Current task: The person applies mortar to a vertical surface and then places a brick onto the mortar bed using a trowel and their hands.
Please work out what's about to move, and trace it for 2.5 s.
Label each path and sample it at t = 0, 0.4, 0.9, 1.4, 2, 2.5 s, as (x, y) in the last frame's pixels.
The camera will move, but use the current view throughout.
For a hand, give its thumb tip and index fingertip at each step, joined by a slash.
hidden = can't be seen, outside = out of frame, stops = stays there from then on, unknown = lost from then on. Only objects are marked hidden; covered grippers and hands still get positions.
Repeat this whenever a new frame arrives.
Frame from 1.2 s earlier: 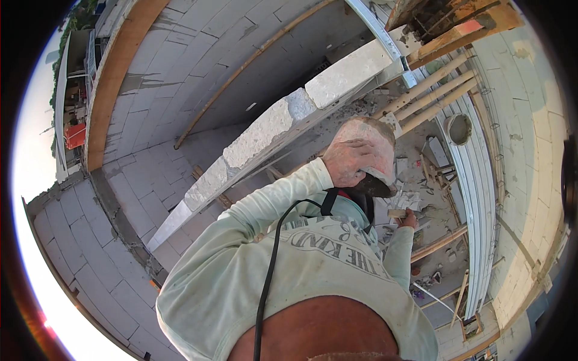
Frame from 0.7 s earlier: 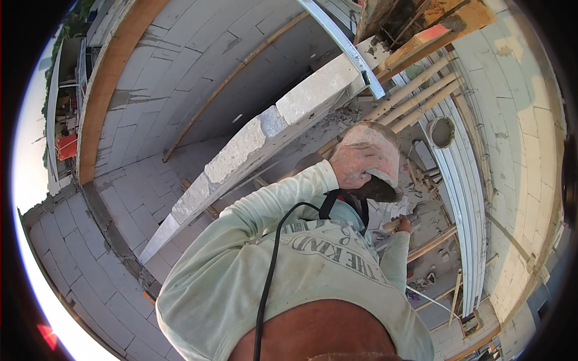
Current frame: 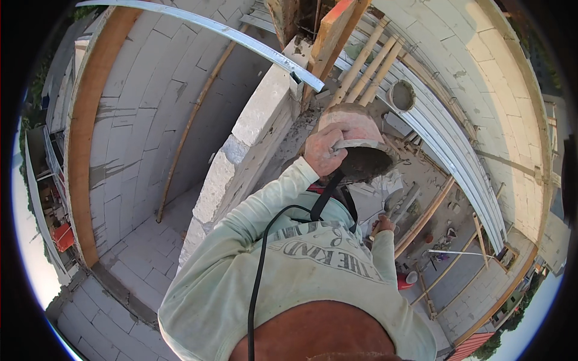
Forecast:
left hand: (343, 150)/(340, 144) (341, 109)/(335, 107) (359, 69)/(350, 70) (363, 46)/(354, 47) (356, 23)/(350, 24) (365, 3)/(360, 3)
right hand: (380, 213)/(379, 215) (367, 215)/(364, 217) (379, 210)/(378, 212) (375, 218)/(374, 219) (374, 202)/(372, 204) (388, 184)/(385, 188)

